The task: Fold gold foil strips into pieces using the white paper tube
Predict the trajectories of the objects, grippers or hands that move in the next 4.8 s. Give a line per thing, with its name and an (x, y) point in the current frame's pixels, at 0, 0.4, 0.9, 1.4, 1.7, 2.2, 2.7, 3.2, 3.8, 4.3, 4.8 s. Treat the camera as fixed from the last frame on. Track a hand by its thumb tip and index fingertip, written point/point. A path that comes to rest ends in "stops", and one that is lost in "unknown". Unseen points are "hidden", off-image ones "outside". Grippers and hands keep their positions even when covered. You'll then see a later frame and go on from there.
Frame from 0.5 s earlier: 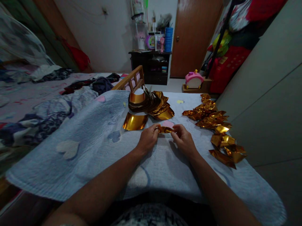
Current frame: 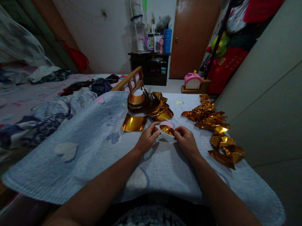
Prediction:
folded gold foil ingot: (167, 130) (178, 119) (195, 117) (207, 119) hidden hidden hidden hidden hidden hidden hidden
gold foil sheet with white back: (134, 123) (134, 123) (133, 122) (135, 122) (134, 122) (135, 123) (154, 128) (161, 134) (165, 135) (165, 135) (166, 139)
left hand: (160, 131)/(161, 124) (146, 125)/(148, 119) (143, 128)/(144, 123) (144, 128)/(146, 127) (144, 127)/(147, 126) (144, 124)/(144, 125) (150, 124)/(148, 124) (156, 124)/(153, 124) (163, 135)/(155, 120) (160, 132)/(161, 127) (159, 138)/(162, 133)
right hand: (173, 131)/(174, 134) (180, 128)/(183, 126) (191, 124)/(195, 124) (210, 122)/(209, 122) (207, 122)/(204, 122) (204, 125)/(203, 124) (195, 122)/(194, 122) (168, 145)/(162, 135) (170, 135)/(170, 122) (175, 137)/(169, 126) (177, 147)/(166, 144)

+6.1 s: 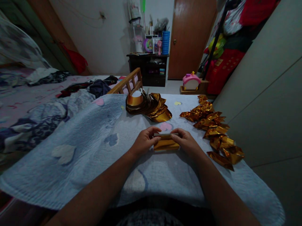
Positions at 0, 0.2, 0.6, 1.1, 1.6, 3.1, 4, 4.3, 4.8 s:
left hand: (161, 139)/(161, 132) (162, 138)/(161, 133) (163, 137)/(160, 134) (162, 136)/(161, 137) (161, 135)/(161, 136) (158, 134)/(159, 137) (159, 139)/(162, 140) (162, 142)/(162, 139) (162, 146)/(163, 139)
right hand: (170, 136)/(170, 135) (170, 137)/(171, 137) (171, 137)/(173, 138) (172, 135)/(174, 138) (172, 135)/(174, 138) (174, 136)/(175, 133) (174, 137)/(170, 137) (174, 138)/(169, 139) (164, 141)/(169, 138)

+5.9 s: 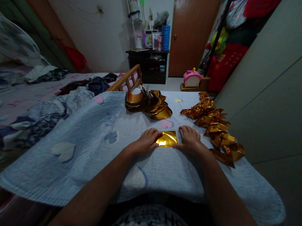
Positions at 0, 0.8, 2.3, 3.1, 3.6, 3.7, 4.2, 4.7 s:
left hand: (157, 144)/(163, 136) (161, 148)/(163, 140) (159, 139)/(156, 142) (160, 138)/(157, 140) (159, 138)/(156, 140) (159, 138)/(156, 140) (159, 138)/(156, 140) (159, 139)/(162, 140)
right hand: (174, 143)/(177, 129) (168, 145)/(167, 144) (173, 139)/(173, 142) (173, 138)/(174, 141) (173, 138)/(173, 141) (173, 138)/(173, 141) (173, 138)/(174, 140) (174, 138)/(175, 138)

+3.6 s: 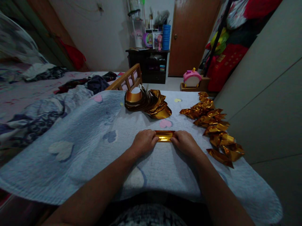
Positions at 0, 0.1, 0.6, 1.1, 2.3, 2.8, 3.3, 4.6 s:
left hand: (158, 137)/(155, 140) (158, 137)/(155, 139) (158, 138)/(155, 139) (158, 138)/(161, 139) (158, 139)/(157, 138) stops
right hand: (172, 138)/(173, 140) (172, 138)/(173, 140) (172, 138)/(173, 140) (173, 138)/(174, 138) (159, 138)/(164, 136) (164, 139)/(170, 133) (176, 138)/(179, 131) (167, 137)/(166, 138)

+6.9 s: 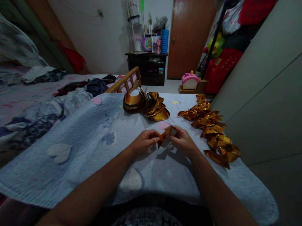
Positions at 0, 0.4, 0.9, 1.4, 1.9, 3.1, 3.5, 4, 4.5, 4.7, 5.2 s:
gold foil sheet with white back: (166, 137) (167, 137) (166, 134) (161, 130) (159, 126) (158, 146) (158, 136) (161, 135) (160, 137) (158, 134) (157, 132)
left hand: (162, 140)/(161, 140) (163, 147)/(166, 141) (165, 143)/(165, 135) (161, 137)/(160, 134) (159, 134)/(156, 133) (161, 137)/(158, 136) (153, 127)/(148, 128) (156, 133)/(157, 135) (157, 134)/(157, 132) (156, 131)/(156, 129) (154, 131)/(154, 128)
right hand: (166, 137)/(166, 132) (167, 134)/(168, 133) (168, 132)/(169, 129) (169, 131)/(170, 128) (169, 131)/(171, 126) (161, 149)/(158, 145) (163, 140)/(162, 139) (168, 131)/(174, 127) (168, 132)/(174, 124) (169, 133)/(169, 128) (167, 140)/(162, 134)

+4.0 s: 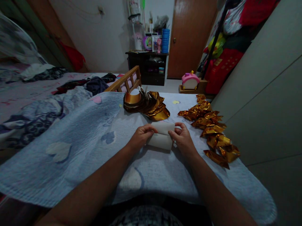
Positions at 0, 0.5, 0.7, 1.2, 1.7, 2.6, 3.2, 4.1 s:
gold foil sheet with white back: (161, 135) (160, 137) (158, 133) (157, 132) (158, 129) (161, 130) (162, 127) (162, 130)
left hand: (156, 133)/(157, 134) (158, 133)/(157, 131) (156, 131)/(156, 128) (154, 130)/(154, 127) (156, 131)/(156, 128) (160, 136)/(159, 128) (158, 133)/(158, 128) (158, 133)/(153, 131)
right hand: (168, 131)/(174, 126) (168, 132)/(174, 124) (170, 133)/(169, 127) (167, 139)/(162, 134) (164, 136)/(164, 137) (168, 130)/(173, 132) (169, 130)/(170, 127) (167, 132)/(168, 135)

